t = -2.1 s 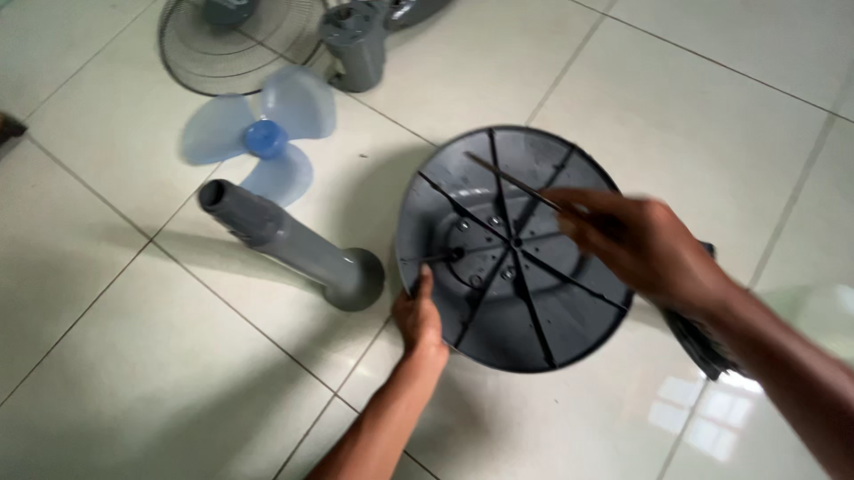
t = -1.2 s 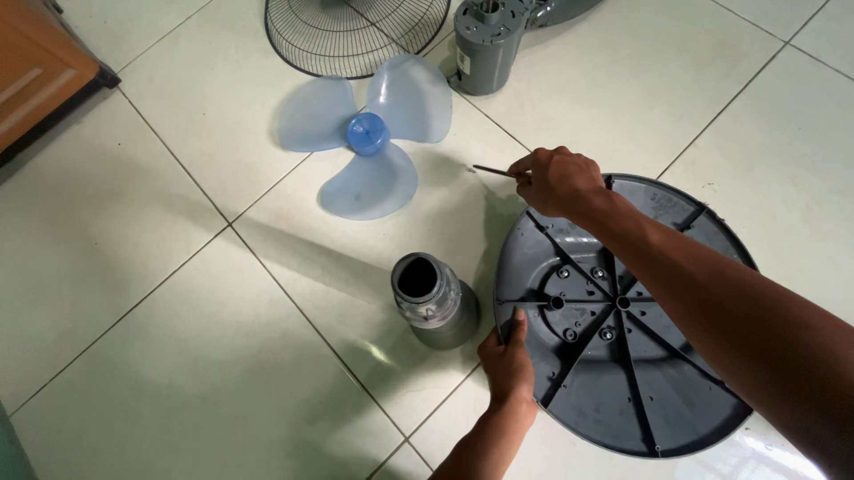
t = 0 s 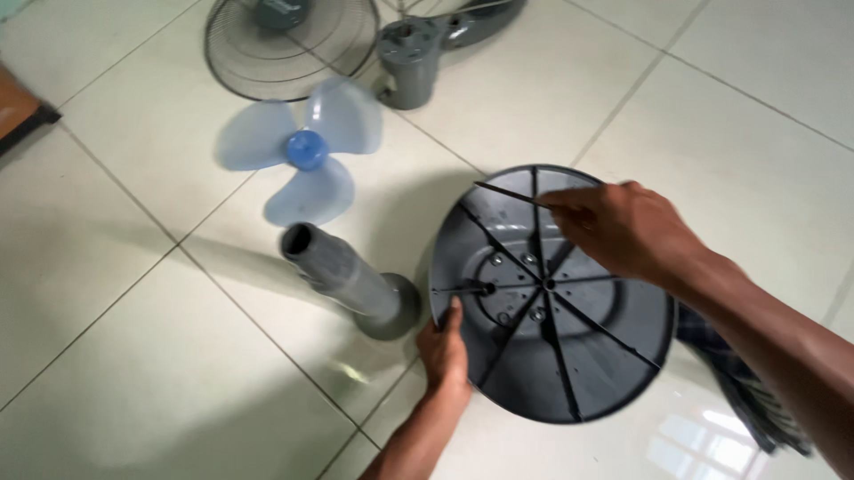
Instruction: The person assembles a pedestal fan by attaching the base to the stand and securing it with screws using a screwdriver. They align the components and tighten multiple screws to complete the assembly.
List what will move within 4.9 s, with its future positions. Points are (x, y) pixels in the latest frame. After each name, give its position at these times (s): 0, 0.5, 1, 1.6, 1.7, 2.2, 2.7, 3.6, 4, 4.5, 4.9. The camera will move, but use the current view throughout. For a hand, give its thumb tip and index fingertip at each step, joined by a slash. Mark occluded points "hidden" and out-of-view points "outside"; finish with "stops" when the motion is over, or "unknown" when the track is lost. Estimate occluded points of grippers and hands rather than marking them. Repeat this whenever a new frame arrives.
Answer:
round dark gray fan base: (551, 292) (590, 305) (602, 311) (603, 314) (602, 314) (599, 318) (601, 329) (600, 335) (594, 328) (614, 327) (615, 326)
screwdriver with amber handle: (554, 207) (715, 357) (705, 388) (702, 383) (701, 383) (700, 385) (700, 389) (695, 385) (698, 389) (642, 413) (639, 411)
left hand: (455, 301)/(456, 303) (474, 307)/(471, 305) (478, 314)/(469, 309) (477, 317)/(468, 312) (478, 317)/(469, 312) (479, 319)/(469, 312) (490, 325)/(494, 326) (496, 331)/(495, 353) (488, 324)/(494, 337) (495, 325)/(494, 323) (493, 324)/(485, 320)
right hand: (559, 217)/(549, 202) (747, 400)/(725, 364) (718, 423)/(706, 383) (712, 421)/(693, 371) (713, 422)/(689, 370) (731, 428)/(698, 373) (739, 430)/(698, 383) (717, 419)/(684, 378) (723, 408)/(698, 379) (672, 425)/(640, 407) (672, 425)/(633, 401)

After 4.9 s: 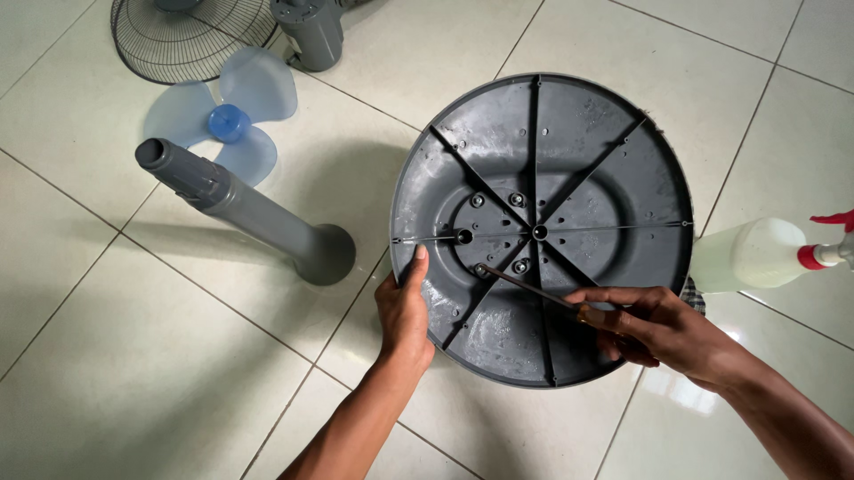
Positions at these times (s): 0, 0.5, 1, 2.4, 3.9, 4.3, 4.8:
round dark gray fan base: (540, 232) (538, 231) (535, 229) (526, 238) (522, 235) stops
left hand: (422, 250)/(424, 252) (420, 249)/(421, 252) (417, 249)/(417, 254) (421, 251)/(430, 253) (434, 254)/(445, 275) (438, 256)/(440, 292) (426, 250)/(441, 270)
right hand: (602, 311)/(569, 300) (599, 317)/(573, 304) (592, 334)/(567, 294) (600, 336)/(568, 286) (598, 347)/(558, 304) (594, 354)/(559, 307) (587, 345)/(561, 304)

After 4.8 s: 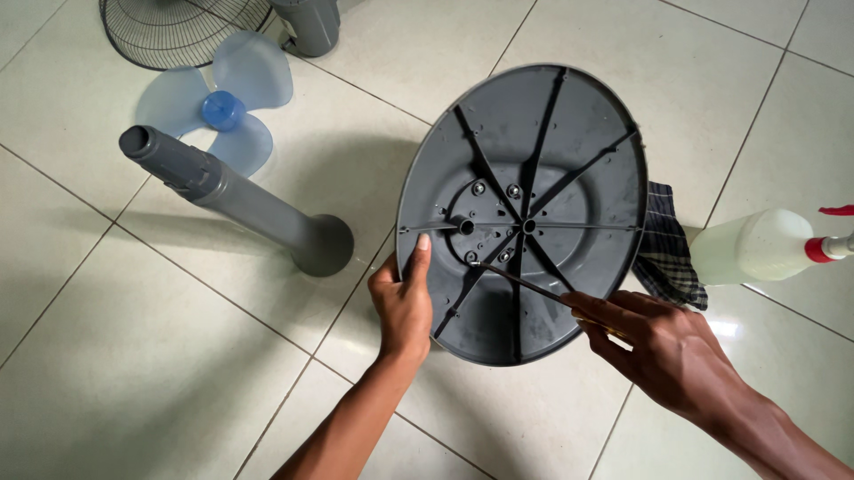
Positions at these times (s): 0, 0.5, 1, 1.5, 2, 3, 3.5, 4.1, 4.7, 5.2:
round dark gray fan base: (522, 217) (523, 228) (507, 239) stops
screwdriver with amber handle: (563, 301) (564, 295) (542, 295) (533, 295) (533, 299) (535, 300) (536, 307) (508, 278) (485, 261) (471, 252)
left hand: (424, 237)/(439, 257) (421, 247)/(429, 252) (421, 258)/(425, 263) (426, 273)/(389, 256) (472, 281)/(471, 268) (469, 286)/(468, 269) (466, 288)/(475, 278) (467, 280)/(464, 270) (467, 279)/(464, 271) (473, 272)/(464, 251)
right hand: (586, 332)/(560, 291) (582, 325)/(566, 288) (560, 318)/(543, 289) (555, 317)/(536, 294) (562, 325)/(541, 298) (558, 320)/(539, 300) (548, 320)/(536, 299) (526, 299)/(520, 280) (495, 264)/(492, 250) (465, 268)/(473, 248)

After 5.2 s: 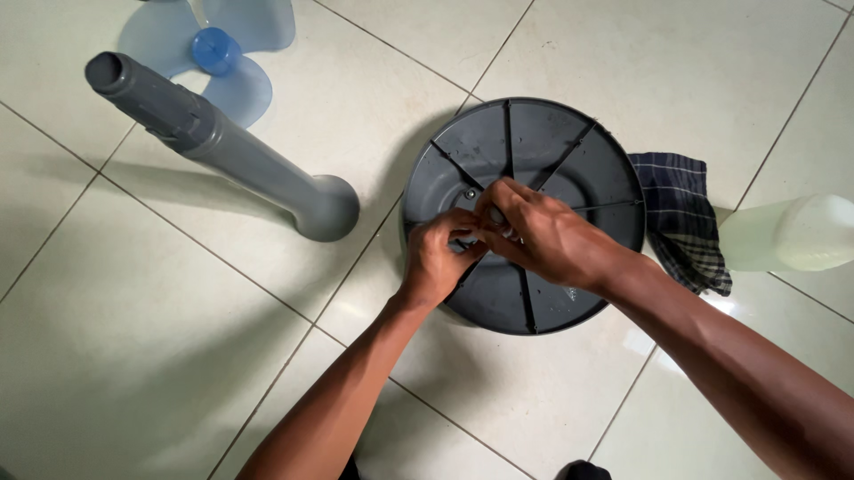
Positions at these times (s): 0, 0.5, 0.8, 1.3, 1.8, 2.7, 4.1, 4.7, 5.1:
screwdriver with amber handle: (490, 221) (495, 224) (500, 221) (495, 223) (497, 215) (549, 173) (244, 84) (267, 82) (444, 126)
left hand: (487, 242)/(479, 219) (489, 237)/(484, 207) (493, 238)/(489, 214) (482, 245)/(488, 228) (481, 241)/(482, 236) (403, 174)/(405, 158) (217, 140)/(193, 108) (198, 135)/(194, 135) (259, 261)/(270, 264)
right hand: (481, 239)/(492, 217) (486, 247)/(482, 208) (490, 238)/(505, 205) (492, 233)/(504, 205) (493, 225)/(508, 197) (586, 216)/(557, 151) (220, 78)/(233, 86) (249, 76)/(256, 83) (441, 130)/(425, 131)

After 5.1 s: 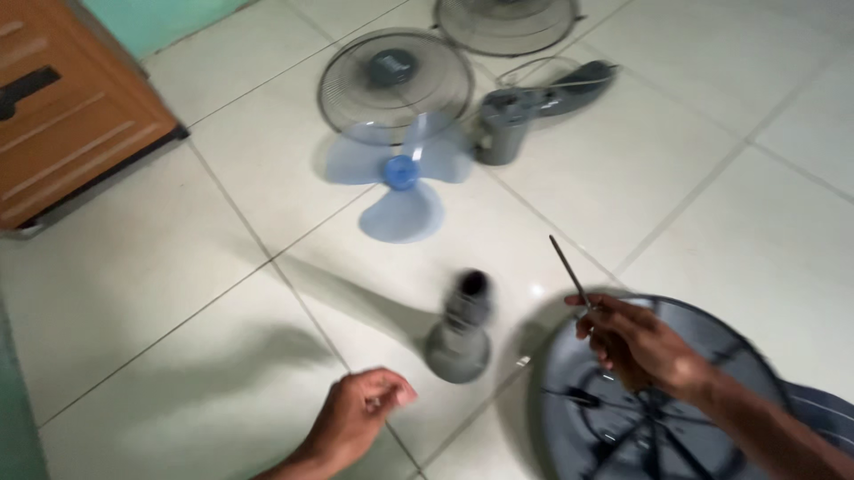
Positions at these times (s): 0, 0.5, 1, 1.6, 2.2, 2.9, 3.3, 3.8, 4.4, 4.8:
screwdriver with amber handle: (591, 311) (755, 477) outside (776, 471) (775, 459) (752, 447) (783, 421) (760, 414) (719, 400) (707, 399)
left hand: (408, 392)/(411, 395) (696, 357)/(702, 350) (753, 375)/(766, 378) (735, 364)/(743, 363) (723, 359)/(726, 357) (669, 337)/(667, 336) (661, 379)/(666, 368) (650, 401)/(644, 392) (635, 400)/(628, 394) (638, 398)/(632, 392)
right hand: (593, 315)/(568, 307) outside/(754, 454) outside/(793, 460) outside/(782, 450) outside/(785, 445) outside/(755, 443) (806, 443)/(804, 424) (758, 405)/(757, 391) (716, 394)/(719, 381) (700, 399)/(707, 387)

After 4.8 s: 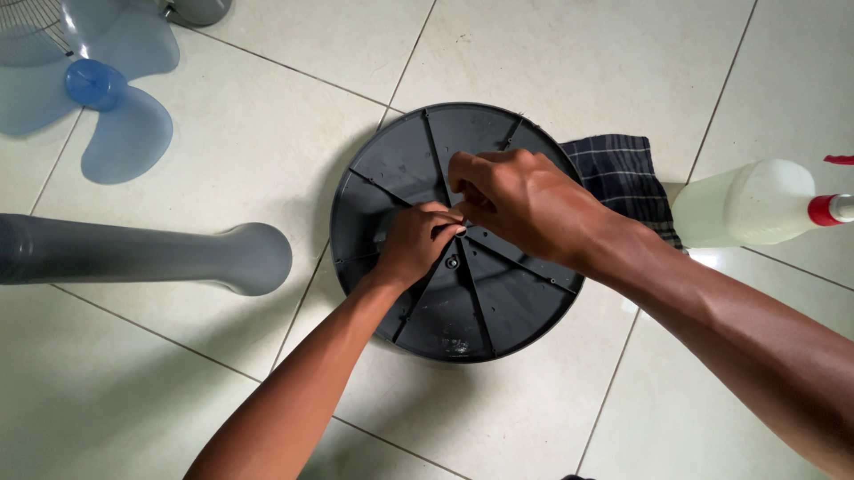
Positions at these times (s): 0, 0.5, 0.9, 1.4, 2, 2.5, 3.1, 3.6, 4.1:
screwdriver with amber handle: (467, 208) (468, 207) (465, 203) (458, 205) (464, 198) (471, 179) (504, 143) (625, 122) (614, 167)
left hand: (463, 226)/(461, 222) (463, 225)/(461, 223) (471, 227)/(462, 211) (467, 220)/(461, 213) (461, 215)/(460, 211) (457, 214)/(457, 213) (425, 167)/(421, 160) (451, 163)/(437, 102) (368, 227)/(359, 195)
right hand: (458, 212)/(466, 194) (459, 210)/(466, 194) (448, 213)/(472, 199) (459, 220)/(461, 184) (454, 220)/(455, 181) (462, 180)/(475, 152) (536, 137)/(536, 123) (620, 150)/(633, 149) (616, 182)/(635, 164)

